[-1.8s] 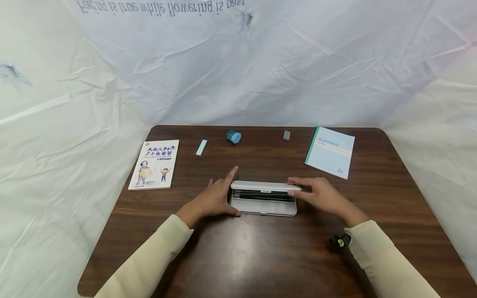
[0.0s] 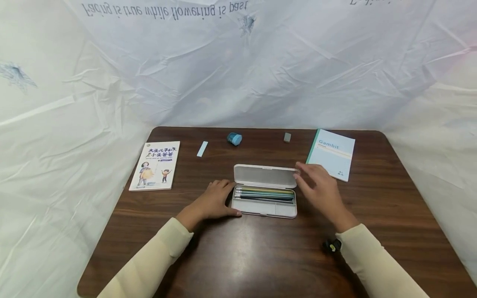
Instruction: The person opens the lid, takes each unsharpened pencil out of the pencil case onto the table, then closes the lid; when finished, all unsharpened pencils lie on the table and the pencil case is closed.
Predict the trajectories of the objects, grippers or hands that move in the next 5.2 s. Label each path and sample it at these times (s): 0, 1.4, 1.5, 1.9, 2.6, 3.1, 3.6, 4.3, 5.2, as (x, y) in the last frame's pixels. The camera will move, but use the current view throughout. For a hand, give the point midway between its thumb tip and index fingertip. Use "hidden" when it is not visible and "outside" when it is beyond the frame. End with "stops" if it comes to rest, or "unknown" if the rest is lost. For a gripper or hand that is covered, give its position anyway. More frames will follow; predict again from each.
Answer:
green pencil: hidden (263, 193) (263, 193) (267, 190) (327, 195) (334, 196) stops
right hand: (297, 172) (288, 194) (288, 194) (291, 194) (358, 202) (363, 204) (361, 204) (314, 193) (285, 195)

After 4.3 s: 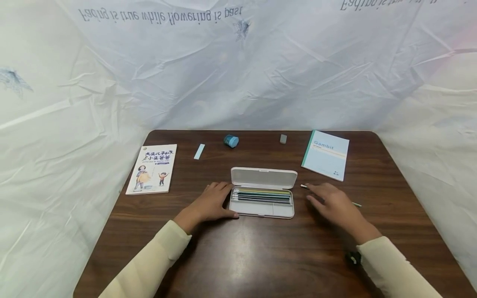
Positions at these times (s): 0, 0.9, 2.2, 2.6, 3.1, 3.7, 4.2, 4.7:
green pencil: hidden (259, 195) (265, 191) (305, 195) (330, 202) stops
right hand: (311, 193) (282, 195) (292, 194) (332, 199) (355, 209) (354, 209) (329, 198) (277, 196)

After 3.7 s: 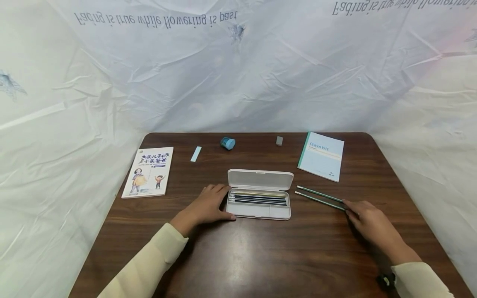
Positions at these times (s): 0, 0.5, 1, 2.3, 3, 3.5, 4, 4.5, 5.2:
black pencil: hidden hidden hidden (256, 196) (256, 196) (262, 192) (318, 202) (328, 210) (331, 212)
right hand: (350, 209) (325, 199) (273, 198) (273, 198) (272, 197) (290, 194) (338, 207) (346, 215) (327, 204)

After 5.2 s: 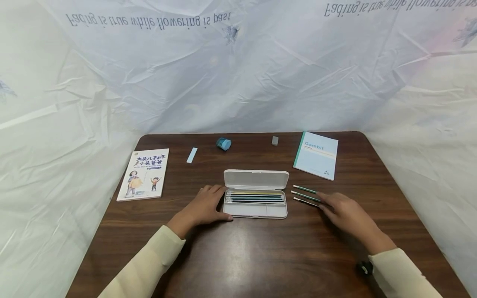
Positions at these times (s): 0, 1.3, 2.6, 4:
right hand: (322, 202) (277, 198) (274, 198) (270, 201)

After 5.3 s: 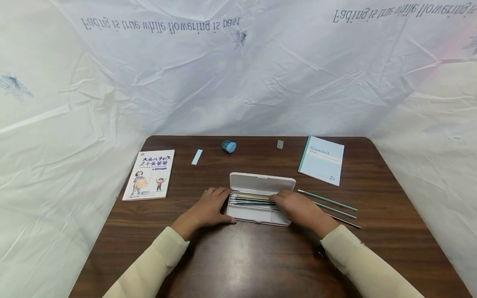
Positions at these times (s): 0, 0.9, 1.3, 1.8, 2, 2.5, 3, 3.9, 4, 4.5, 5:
dark navy pencil: (261, 199) (322, 212) (330, 222) (333, 223) stops
teal green pencil: hidden (260, 202) (260, 202) (260, 202) (260, 202) (260, 202) (260, 202) (286, 202) (306, 209) (328, 226) (328, 227)
right hand: (277, 203) (342, 221) (350, 230) (333, 220) (306, 210) (279, 203) (275, 203) (308, 204) (321, 209) (351, 234) (349, 233)

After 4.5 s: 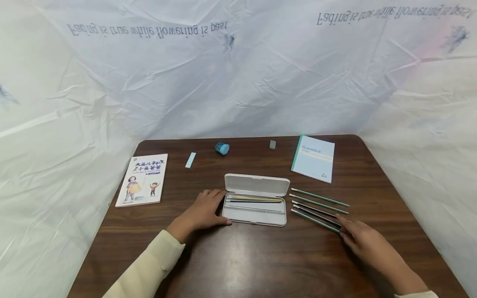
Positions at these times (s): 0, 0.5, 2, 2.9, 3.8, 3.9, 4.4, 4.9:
dark blue pencil: (254, 201) (254, 201) (254, 203) (269, 196) (320, 205) (320, 206) (320, 207) (335, 214)
right hand: (343, 229) (342, 228) (271, 200) (291, 199) (341, 211) (341, 211) (338, 209) (287, 205)

